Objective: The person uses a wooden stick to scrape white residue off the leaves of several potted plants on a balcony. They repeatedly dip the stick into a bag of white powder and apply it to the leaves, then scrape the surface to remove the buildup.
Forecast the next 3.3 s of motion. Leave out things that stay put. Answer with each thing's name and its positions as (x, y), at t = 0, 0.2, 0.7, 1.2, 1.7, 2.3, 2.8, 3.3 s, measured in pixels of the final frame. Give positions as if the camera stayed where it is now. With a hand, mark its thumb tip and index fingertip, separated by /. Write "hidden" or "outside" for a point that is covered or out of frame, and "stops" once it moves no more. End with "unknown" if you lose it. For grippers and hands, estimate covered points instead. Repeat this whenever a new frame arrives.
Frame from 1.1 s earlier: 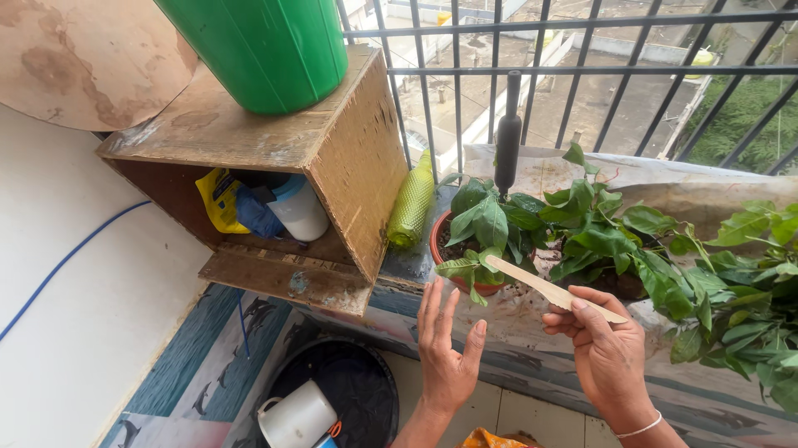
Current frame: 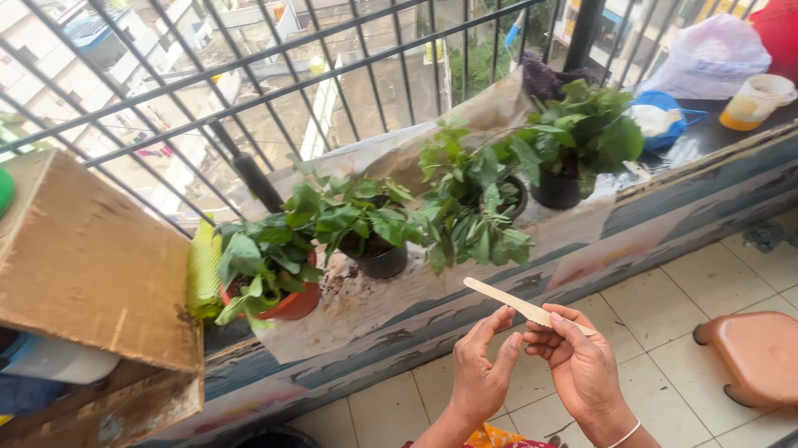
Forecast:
flat wooden stick: (527, 307) (609, 307) (725, 288) (728, 231) (714, 187) (676, 149) (705, 129) (708, 146)
left hand: (518, 337)/(509, 309) (611, 336)/(593, 303) (755, 319)/(733, 276) (752, 253)/(728, 224) (729, 198)/(699, 181) (713, 163)/(673, 158) (713, 161)/(660, 164) (707, 199)/(644, 196)
right hand: (561, 318)/(549, 308) (637, 323)/(624, 310) (764, 321)/(745, 308) (740, 266)/(739, 263) (721, 214)/(718, 209) (684, 176)/(677, 172) (701, 151)/(685, 149) (689, 167)/(639, 192)

